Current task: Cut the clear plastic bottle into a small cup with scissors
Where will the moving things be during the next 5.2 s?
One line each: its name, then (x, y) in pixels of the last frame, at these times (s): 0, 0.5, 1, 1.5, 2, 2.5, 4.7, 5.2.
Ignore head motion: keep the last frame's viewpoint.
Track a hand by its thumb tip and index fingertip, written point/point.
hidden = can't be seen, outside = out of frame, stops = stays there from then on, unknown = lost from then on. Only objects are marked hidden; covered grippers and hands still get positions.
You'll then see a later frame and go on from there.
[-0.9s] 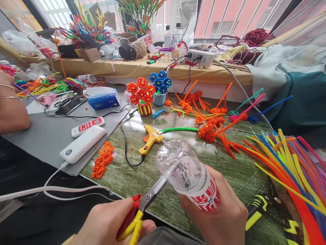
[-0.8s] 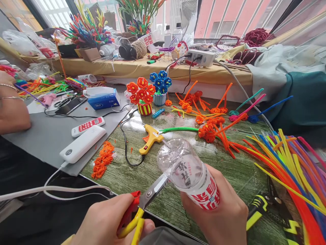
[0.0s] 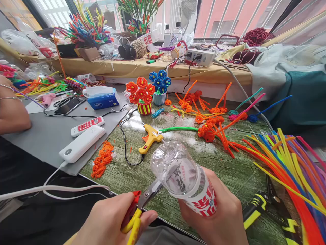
red and yellow handled scissors: hidden (140, 202) (140, 199) (142, 200) (143, 203) (142, 203) hidden (126, 171)
clear plastic bottle with red and white label: (188, 183) (190, 182) (190, 179) (189, 182) (192, 184) (192, 183) (211, 162) (211, 162)
small clear plastic cup: hidden hidden hidden hidden hidden hidden (178, 148) (184, 154)
right hand: (187, 192)/(192, 172) (186, 190)/(191, 174) (187, 190)/(191, 174) (187, 193)/(189, 176) (187, 195)/(190, 178) (187, 195)/(190, 180) (171, 160)/(173, 152) (190, 165)/(179, 152)

